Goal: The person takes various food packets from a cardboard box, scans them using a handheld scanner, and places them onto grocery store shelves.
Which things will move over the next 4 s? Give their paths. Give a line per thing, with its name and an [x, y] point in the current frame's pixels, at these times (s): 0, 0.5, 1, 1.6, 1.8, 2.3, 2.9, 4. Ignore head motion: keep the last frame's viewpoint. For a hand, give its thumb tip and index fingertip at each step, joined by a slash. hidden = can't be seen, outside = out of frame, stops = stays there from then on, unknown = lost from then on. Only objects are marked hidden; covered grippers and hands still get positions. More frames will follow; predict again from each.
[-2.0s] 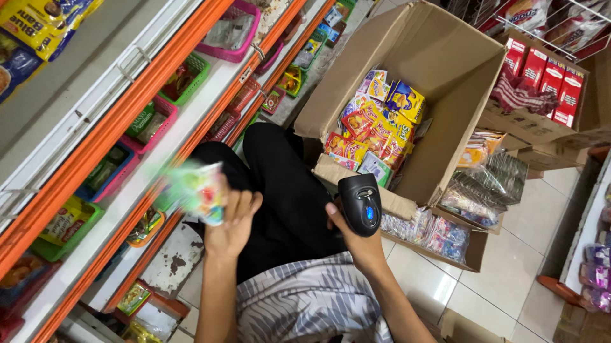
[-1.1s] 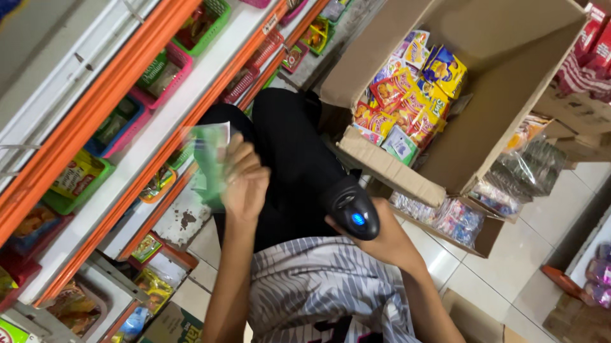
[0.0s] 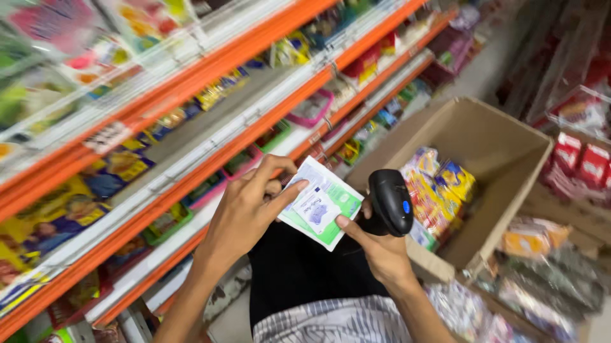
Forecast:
black handheld barcode scanner: [390, 201] outside outside outside outside outside outside [421, 230]
green and white Nutrijell packet: [320, 203] outside outside outside outside outside outside hidden
left hand: [297, 195]/[294, 178] outside unknown
right hand: [337, 221]/[365, 215] outside outside outside outside outside outside [430, 248]/[433, 238]

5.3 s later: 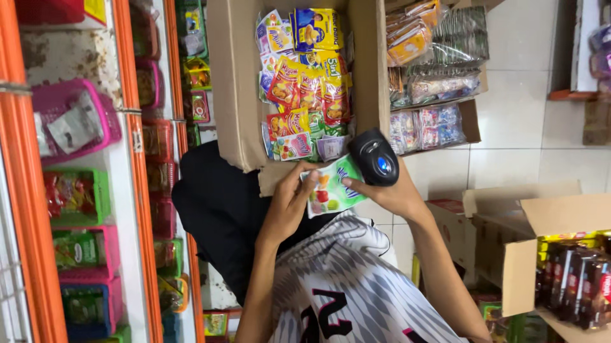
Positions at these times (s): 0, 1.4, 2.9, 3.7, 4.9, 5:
black handheld barcode scanner: [374, 158] [339, 191] [335, 167] [314, 217] [289, 175] [265, 164]
green and white Nutrijell packet: [334, 188] [293, 199] [256, 190] [231, 187] [147, 179] [189, 213]
left hand: [316, 175]/[319, 179] [268, 173]/[263, 183] [204, 183]/[219, 185] [245, 174]/[259, 154] [167, 184]/[144, 171] [137, 197]/[110, 181]
right hand: [345, 181]/[360, 164] [303, 211]/[316, 196] [309, 187]/[321, 182] [325, 238]/[328, 227] [266, 202]/[276, 187] [242, 208]/[251, 181]

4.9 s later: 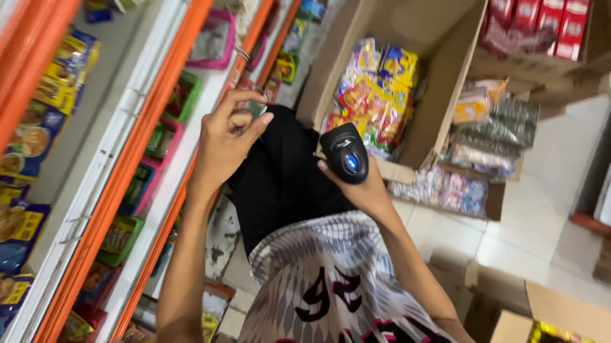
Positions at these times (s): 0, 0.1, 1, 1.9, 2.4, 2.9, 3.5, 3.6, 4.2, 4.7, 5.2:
black handheld barcode scanner: [345, 152] [335, 134] hidden hidden hidden outside [445, 44] [465, 71] [444, 170] [438, 165] [420, 108]
green and white Nutrijell packet: [254, 111] [271, 145] hidden hidden hidden hidden hidden hidden hidden hidden hidden
yellow and red Mayumi sachet: [336, 122] [336, 122] [336, 122] [336, 122] [336, 122] [336, 122] [336, 122] [336, 122] [336, 122] [362, 120] [360, 111]
left hand: [267, 118]/[258, 102] [259, 109]/[249, 91] unknown
right hand: [320, 167]/[330, 160] [304, 161]/[316, 146] unknown

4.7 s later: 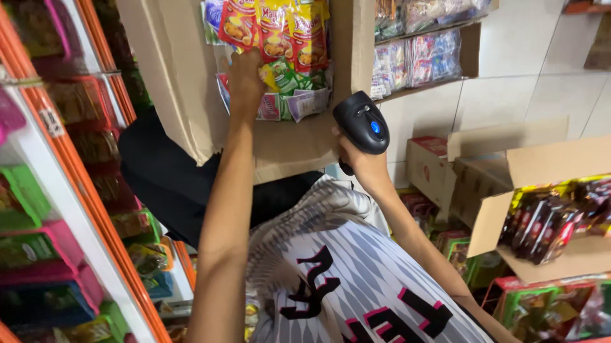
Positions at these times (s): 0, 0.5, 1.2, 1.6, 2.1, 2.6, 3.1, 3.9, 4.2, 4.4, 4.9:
black handheld barcode scanner: [362, 123] [301, 92] [172, 282] [209, 282] [199, 280] [184, 269] [184, 252] [177, 243] [188, 238] [190, 242] [188, 243]
yellow and red Mayumi sachet: [264, 76] [230, 151] [93, 311] [92, 306] [122, 296] [74, 278] [78, 261] [89, 245] [80, 243] [76, 253] [79, 260]
left hand: [264, 79]/[261, 59] [224, 142]/[211, 135] outside/[43, 300] [61, 340]/[44, 292] [88, 317]/[84, 264] [45, 307]/[47, 251] [90, 261]/[63, 227] [139, 238]/[72, 220] [136, 235]/[64, 222] [133, 241]/[59, 226] [139, 247]/[58, 231]
right hand: [338, 137]/[338, 138] [273, 146]/[281, 121] [177, 307]/[181, 292] [219, 303]/[222, 290] [206, 306]/[212, 292] [198, 289]/[201, 278] [193, 272]/[202, 261] [189, 266]/[199, 255] [209, 254]/[207, 246] [216, 253]/[211, 246] [205, 258]/[203, 249]

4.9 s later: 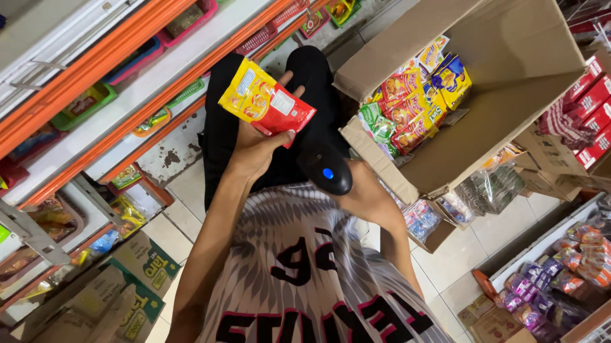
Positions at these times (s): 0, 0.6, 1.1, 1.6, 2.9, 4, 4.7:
black handheld barcode scanner: [325, 169] [348, 135] [354, 129] [362, 118] [368, 133] [325, 185] [372, 158]
yellow and red Mayumi sachet: [266, 102] [300, 128] [310, 126] [296, 94] [314, 134] [293, 82] [305, 125]
left hand: [297, 137]/[277, 74] [319, 170]/[316, 123] [313, 177]/[307, 121] [287, 146]/[299, 114] [306, 165]/[312, 138] [306, 134]/[302, 104] [313, 158]/[307, 133]
right hand: [322, 188]/[328, 182] [318, 151]/[331, 131] [321, 150]/[333, 135] [325, 135]/[337, 125] [341, 142]/[346, 135] [309, 207]/[309, 197] [335, 164]/[346, 151]

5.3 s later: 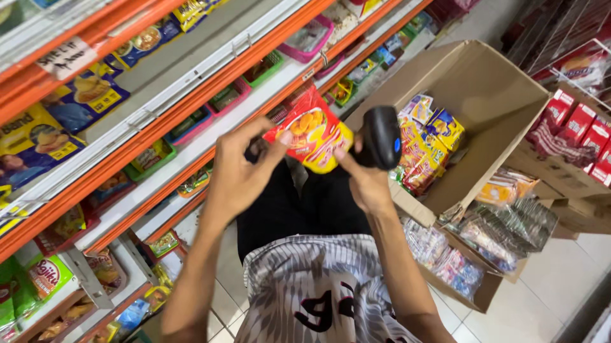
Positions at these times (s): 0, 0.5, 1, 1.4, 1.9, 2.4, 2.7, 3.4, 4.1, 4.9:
black handheld barcode scanner: [380, 137] [412, 85] [357, 113] [355, 109] [351, 110] [352, 117] [351, 116] [354, 123] [477, 203] [486, 211]
yellow and red Mayumi sachet: [311, 131] [319, 89] [311, 153] [262, 81] [263, 59] [265, 69] [265, 68] [270, 62] [267, 74] hidden
green plastic basket: [264, 68] [264, 68] [264, 68] [264, 68] [264, 68] [266, 58] [270, 64] [272, 69] [231, 89] [231, 89]
left hand: [284, 135]/[273, 144] [273, 101]/[272, 94] [301, 176]/[304, 159] [274, 102]/[256, 81] [269, 72]/[259, 59] [262, 97]/[267, 66] [273, 103]/[276, 65] [295, 85]/[274, 70] [395, 169]/[403, 160] [400, 150]/[406, 137]
right hand: [333, 157]/[353, 149] [346, 105]/[376, 90] [324, 140]/[332, 125] [331, 115]/[332, 109] [327, 120]/[328, 115] [329, 127]/[329, 121] [329, 128]/[329, 123] [334, 134]/[334, 131] [461, 193]/[449, 194] [476, 204]/[461, 204]

